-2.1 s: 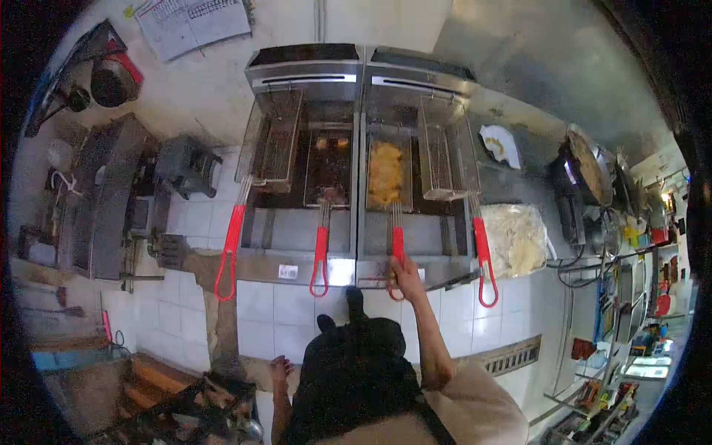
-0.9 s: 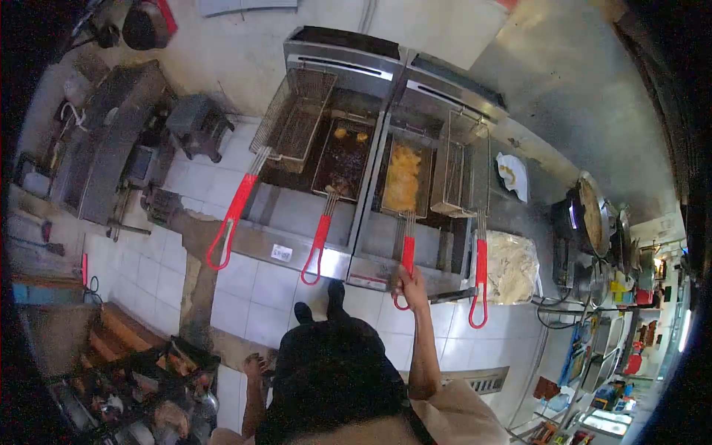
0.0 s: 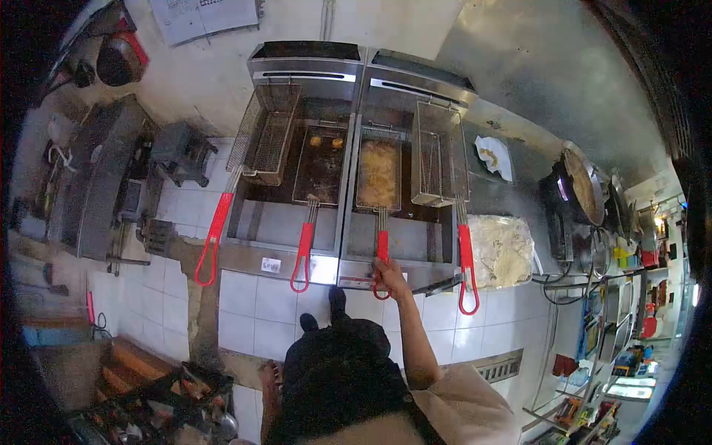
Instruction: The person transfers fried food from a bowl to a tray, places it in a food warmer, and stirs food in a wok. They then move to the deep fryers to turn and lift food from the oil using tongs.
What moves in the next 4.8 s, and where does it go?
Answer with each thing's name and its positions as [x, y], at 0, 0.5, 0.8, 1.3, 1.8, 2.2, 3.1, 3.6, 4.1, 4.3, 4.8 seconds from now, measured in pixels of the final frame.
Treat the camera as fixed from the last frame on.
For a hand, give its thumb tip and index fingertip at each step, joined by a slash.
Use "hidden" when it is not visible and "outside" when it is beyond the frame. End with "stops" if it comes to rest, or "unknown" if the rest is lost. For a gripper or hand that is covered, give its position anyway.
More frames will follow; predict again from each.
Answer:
red-handled wire fryer basket of golden food: [380, 184] [377, 195] [377, 195] [377, 195] [378, 189] [377, 186] [370, 183] stops
dark metal tongs: [438, 286] [438, 286] [430, 287] [609, 269] [542, 188] [386, 183] [379, 187] [379, 193] [383, 189] [383, 184] [386, 173]
left hand: [267, 361]/[272, 362] [273, 345]/[277, 346] [317, 322]/[320, 322] [364, 301]/[365, 297] [391, 259]/[389, 267] [396, 264]/[395, 271] [390, 263]/[388, 268] stops
right hand: [377, 259]/[377, 265] [450, 303]/[456, 300] [455, 274]/[470, 268] [640, 297]/[637, 295] [540, 203]/[546, 186] [404, 189]/[405, 187] [385, 184]/[386, 181] [383, 190]/[385, 188] [388, 188]/[390, 186] [389, 184]/[392, 183] [395, 173]/[398, 175]

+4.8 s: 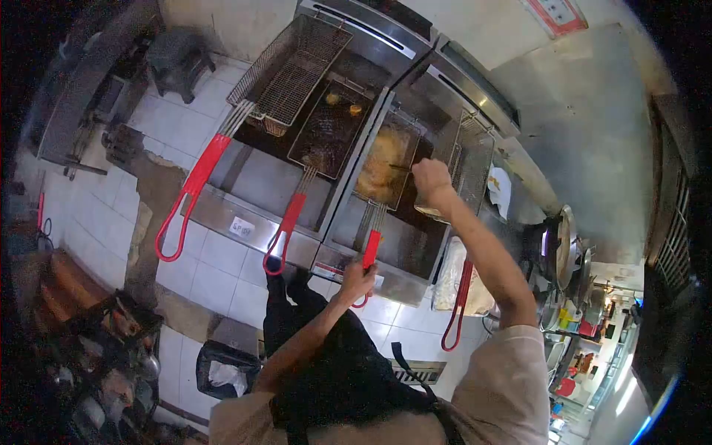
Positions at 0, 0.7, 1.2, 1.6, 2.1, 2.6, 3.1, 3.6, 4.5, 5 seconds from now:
dark metal tongs: [403, 168] [392, 181] [398, 166] [394, 179] [401, 153] [404, 142] [402, 146] [399, 144] [395, 145] [398, 136]
right hand: [418, 177]/[419, 180] [407, 189]/[407, 187] [407, 171]/[410, 170] [403, 174]/[406, 172] [410, 161]/[411, 158] [415, 153]/[419, 151] [412, 154]/[417, 152] [409, 150]/[412, 151] [407, 143]/[408, 144] [405, 136]/[410, 134]

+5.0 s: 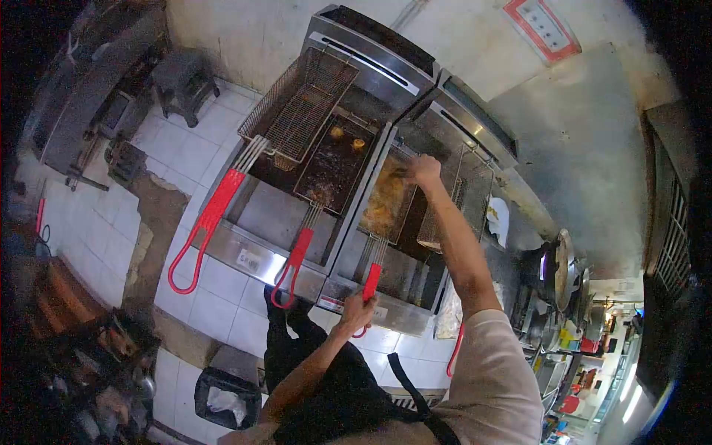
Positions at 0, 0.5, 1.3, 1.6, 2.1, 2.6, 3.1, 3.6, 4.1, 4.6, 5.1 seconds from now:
dark metal tongs: [403, 172] [414, 160] [407, 185] [406, 187] [400, 222] [397, 207] [405, 214] [394, 218] [395, 216] [395, 206] [393, 204]
right hand: [409, 173]/[414, 170] [432, 173]/[433, 171] [419, 188]/[420, 186] [415, 191]/[418, 190] [409, 223]/[411, 218] [406, 213]/[407, 212] [414, 225]/[417, 222] [404, 225]/[407, 224] [405, 229]/[407, 228] [400, 215]/[403, 214] [397, 210]/[401, 207]

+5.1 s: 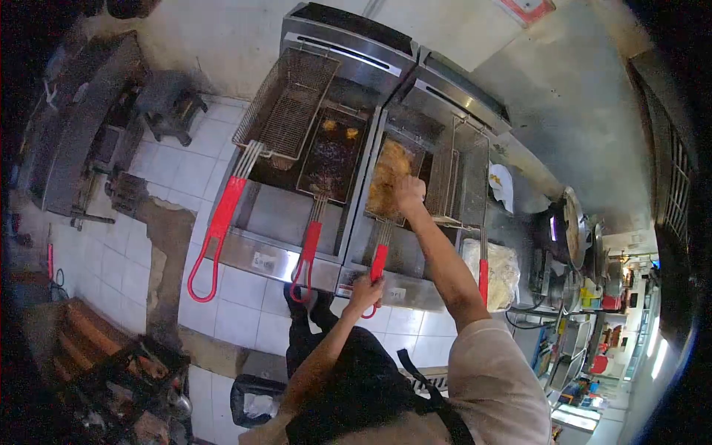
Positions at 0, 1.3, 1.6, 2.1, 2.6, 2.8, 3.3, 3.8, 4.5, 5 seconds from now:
dark metal tongs: [394, 186] [395, 198] [399, 218] [404, 205] [411, 196] [418, 190] [417, 178] [404, 199] [406, 198] [399, 201]
long golden fried food piece: hidden hidden hidden [400, 176] [408, 163] [415, 155] [410, 146] hidden hidden hidden
right hand: [399, 191]/[402, 188] [399, 212]/[405, 217] [403, 221]/[400, 224] [407, 227]/[412, 227] [412, 222]/[420, 221] [418, 220]/[426, 217] [425, 204]/[427, 205] [415, 211]/[415, 210] [414, 214]/[415, 216] [397, 207]/[395, 207]

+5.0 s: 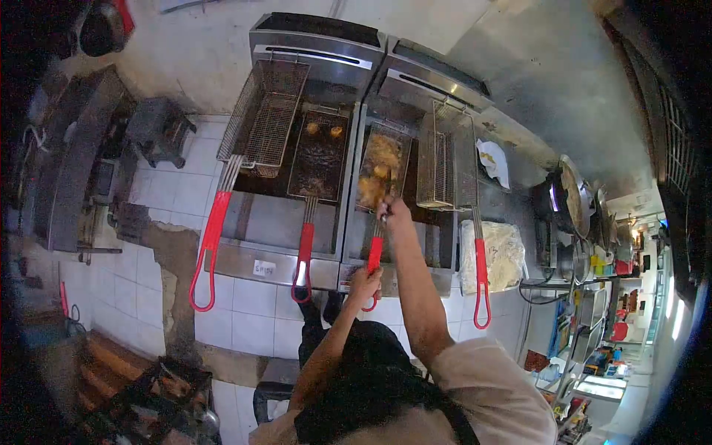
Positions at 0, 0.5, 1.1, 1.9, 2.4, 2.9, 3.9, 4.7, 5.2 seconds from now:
dark metal tongs: [388, 191] [389, 189] [387, 203] [395, 200] [401, 203] [387, 203] [384, 182] [389, 187] [389, 186]
right hand: [387, 197]/[385, 198] [398, 207]/[403, 207] [396, 217]/[398, 215] [404, 205]/[405, 203] [413, 210]/[418, 208] [396, 214]/[394, 216] [395, 196]/[396, 195] [394, 205]/[394, 204] [397, 199]/[399, 199]

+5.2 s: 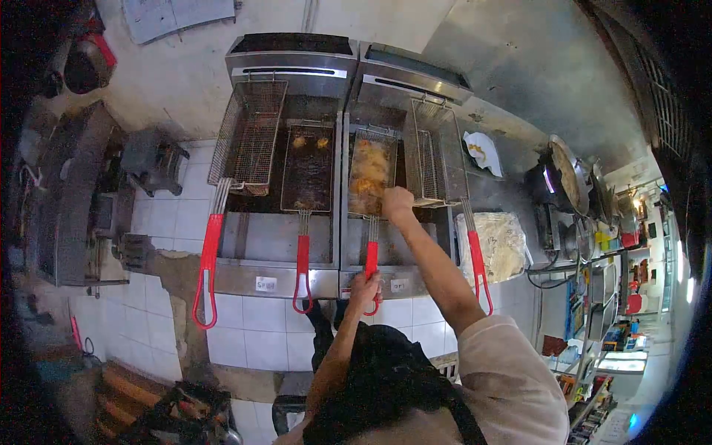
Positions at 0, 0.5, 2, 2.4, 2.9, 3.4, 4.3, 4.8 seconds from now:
dark metal tongs: [377, 190] [381, 183] [371, 166] [370, 167] [370, 172] [370, 185] [372, 145] [372, 164]
right hand: [387, 202]/[389, 201] [388, 200]/[388, 200] [382, 171]/[384, 171] [378, 171]/[382, 167] [386, 179]/[387, 178] [383, 193]/[385, 192] [383, 150]/[387, 150] [379, 172]/[383, 172]

